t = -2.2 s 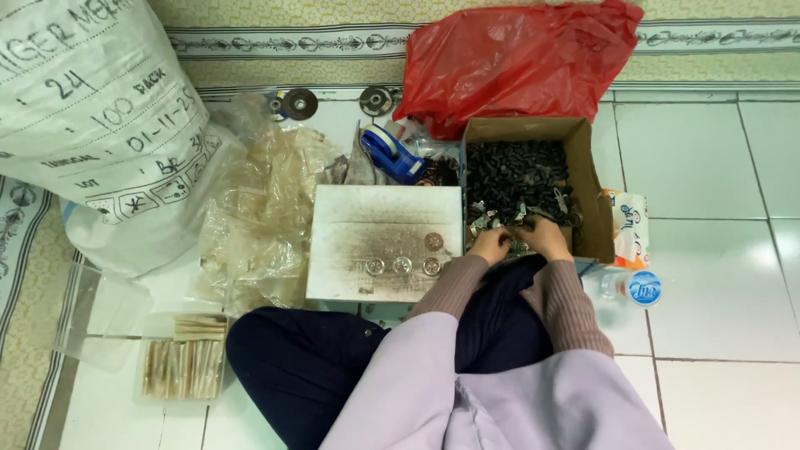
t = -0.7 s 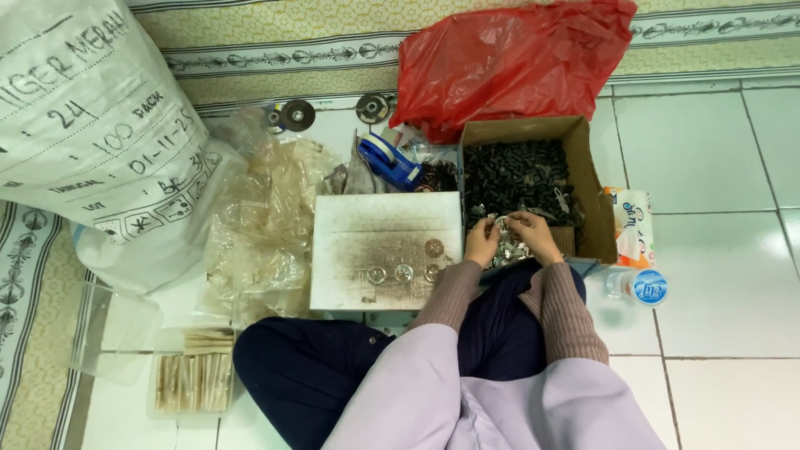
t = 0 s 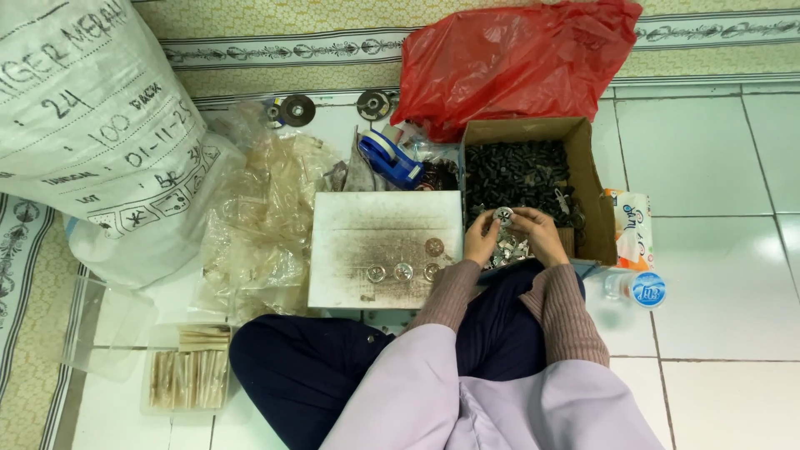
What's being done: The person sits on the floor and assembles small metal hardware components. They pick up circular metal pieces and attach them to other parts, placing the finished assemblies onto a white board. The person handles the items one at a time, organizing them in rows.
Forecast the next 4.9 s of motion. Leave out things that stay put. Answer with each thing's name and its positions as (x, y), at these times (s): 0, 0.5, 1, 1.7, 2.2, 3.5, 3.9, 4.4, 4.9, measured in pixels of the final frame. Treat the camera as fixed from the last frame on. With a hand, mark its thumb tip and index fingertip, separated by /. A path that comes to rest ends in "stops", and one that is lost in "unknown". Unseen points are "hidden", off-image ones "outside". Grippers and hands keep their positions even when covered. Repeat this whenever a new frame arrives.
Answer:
round silver metal disc: (505, 216) (507, 218) (433, 251) hidden hidden (405, 247) stops
left hand: (498, 216)/(498, 211) (507, 226)/(503, 227) (430, 255)/(421, 259) (409, 259)/(403, 242) (409, 260)/(407, 241) (504, 252)/(497, 244) (505, 251)/(497, 241) (493, 219)/(488, 215) (495, 221)/(496, 219)
right hand: (509, 215)/(508, 207) (509, 219)/(513, 212) (438, 254)/(441, 247) (410, 264)/(410, 242) (412, 261)/(412, 238) (507, 248)/(524, 234) (508, 246)/(512, 240) (510, 217)/(509, 212) (510, 220)/(505, 210)

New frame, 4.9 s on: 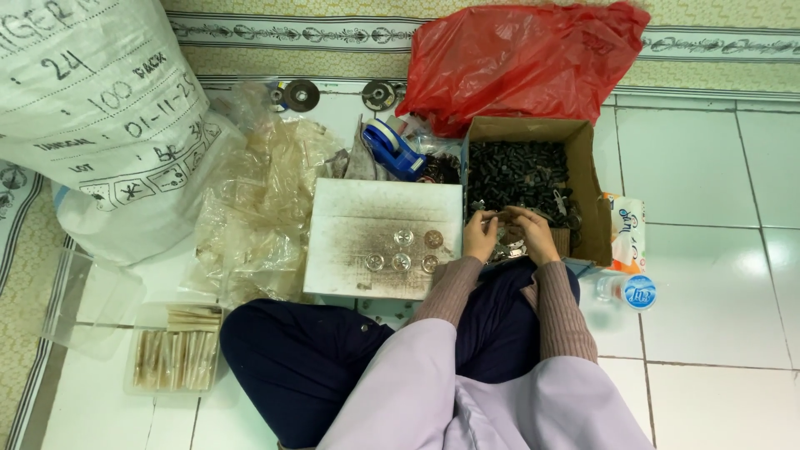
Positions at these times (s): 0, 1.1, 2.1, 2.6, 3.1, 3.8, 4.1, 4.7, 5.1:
round silver metal disc: (504, 216) (400, 246) (382, 240) (373, 237) stops
left hand: (494, 217)/(494, 215) (388, 250)/(385, 245) (374, 243)/(368, 230) (372, 242)/(363, 229) (513, 239)/(517, 230) (495, 256)/(488, 260) (498, 255)/(489, 255) (494, 258)/(484, 254) (501, 252)/(491, 246)
right hand: (509, 217)/(504, 207) (404, 248)/(406, 243) (378, 247)/(378, 224) (422, 235)/(424, 223) (506, 246)/(510, 243) (503, 263)/(511, 263) (502, 260)/(508, 260) (506, 254)/(509, 256) (495, 231)/(504, 224)

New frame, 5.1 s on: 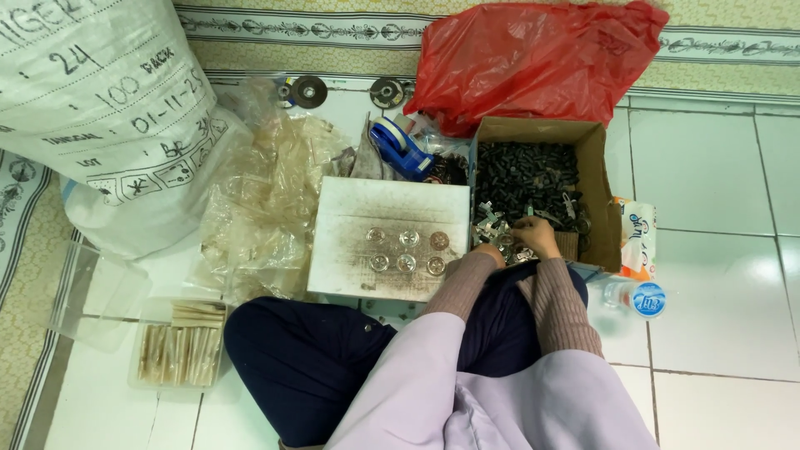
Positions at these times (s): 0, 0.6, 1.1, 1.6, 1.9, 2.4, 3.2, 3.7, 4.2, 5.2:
round silver metal disc: hidden (503, 220) (502, 218) (501, 218) (452, 225) (442, 214) stops
left hand: (507, 254)/(496, 248) (506, 220)/(501, 216) (505, 221)/(489, 206) (495, 224)/(494, 222) (439, 224)/(435, 221) (415, 245)/(408, 223) (410, 246)/(406, 228) (509, 251)/(511, 246) (494, 248)/(493, 252) (491, 251)/(492, 255)
right hand: (502, 233)/(511, 226) (513, 213)/(517, 205) (503, 216)/(506, 215) (504, 218)/(505, 211) (456, 225)/(458, 221) (443, 213)/(448, 207) (435, 239)/(436, 221) (517, 249)/(529, 233) (506, 252)/(517, 236) (501, 264)/(508, 265)

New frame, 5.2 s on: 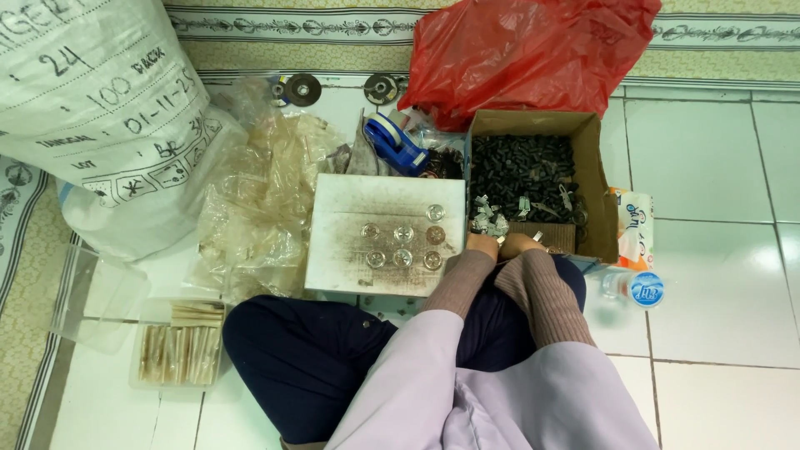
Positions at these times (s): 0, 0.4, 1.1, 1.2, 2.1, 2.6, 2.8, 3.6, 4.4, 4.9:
left hand: (489, 246)/(490, 250) (491, 237)/(492, 238) (492, 238)/(485, 213) (488, 242)/(484, 228) (486, 255)/(483, 262) (489, 256)/(488, 258) (491, 256)/(490, 258) (500, 221)/(492, 211) (508, 209)/(500, 202) (510, 210)/(499, 202)
right hand: (498, 259)/(505, 260) (497, 229)/(508, 225) (522, 224)/(536, 219) (532, 237)/(552, 230) (529, 255)/(541, 250) (520, 251)/(534, 250) (517, 259)/(529, 257) (502, 238)/(510, 239) (516, 215)/(517, 210) (526, 209)/(530, 196)

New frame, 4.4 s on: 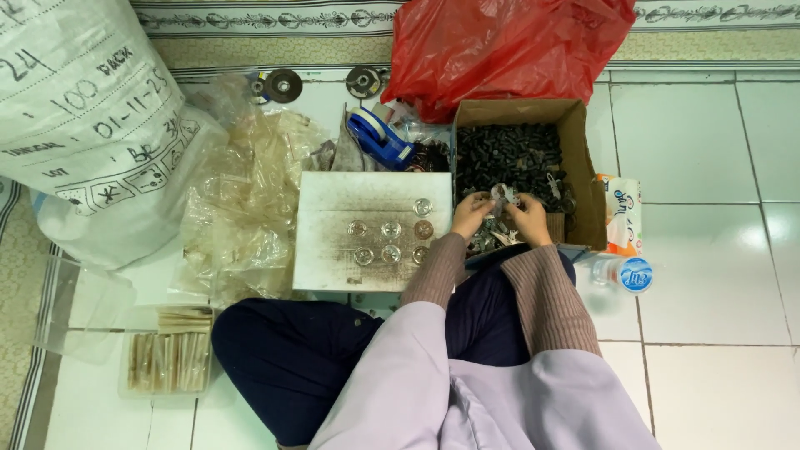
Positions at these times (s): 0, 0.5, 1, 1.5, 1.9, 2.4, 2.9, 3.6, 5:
round coppery metal disc: (499, 195) (485, 196) (495, 199) (493, 203) (443, 219) (358, 214) (360, 212) stops
round coppery metal disc: hidden hidden (500, 199) (511, 198) (484, 220) (454, 223) (393, 210) stops
left hand: (498, 200)/(490, 194) (500, 201)/(489, 193) (506, 205)/(499, 204) (497, 207)/(494, 207) (440, 219)/(437, 213) (350, 213)/(346, 207) (369, 223)/(363, 211) (372, 226)/(369, 214) (501, 212)/(502, 197)
right hand: (506, 206)/(507, 200) (516, 199)/(519, 186) (504, 196)/(505, 191) (517, 197)/(514, 197) (487, 219)/(487, 214) (459, 217)/(458, 212) (394, 210)/(394, 202) (392, 210)/(395, 200) (516, 207)/(521, 202)

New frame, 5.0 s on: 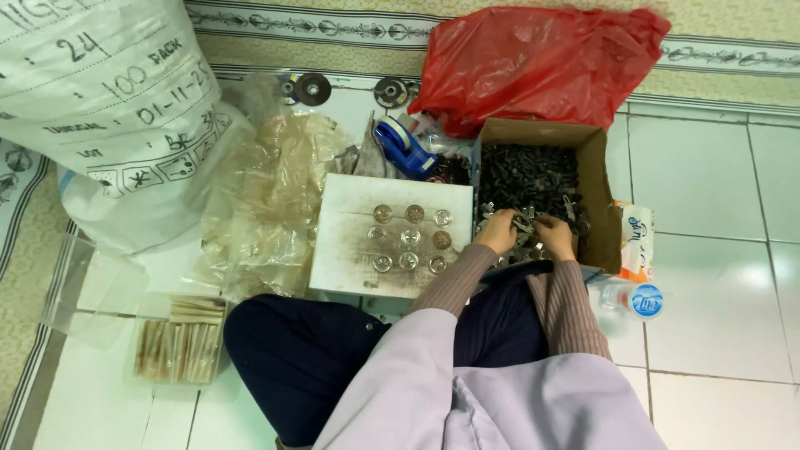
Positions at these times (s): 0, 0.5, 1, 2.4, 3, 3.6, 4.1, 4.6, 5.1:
round coppery metal disc: hidden hidden (525, 216) (445, 202) (442, 204) stops
left hand: (516, 226)/(518, 212) (503, 242)/(507, 226) (516, 222)/(524, 207) (424, 219)/(413, 197) (411, 230)/(405, 209) (299, 241)/(290, 225) (277, 261)/(246, 258) (269, 261)/(264, 255) (281, 257)/(281, 256)
right hand: (531, 223)/(535, 219) (518, 229)/(513, 213) (525, 216)/(523, 210) (434, 218)/(441, 199) (423, 228)/(434, 205) (330, 246)/(327, 226) (283, 272)/(273, 245) (291, 254)/(284, 245) (276, 258)/(278, 252)

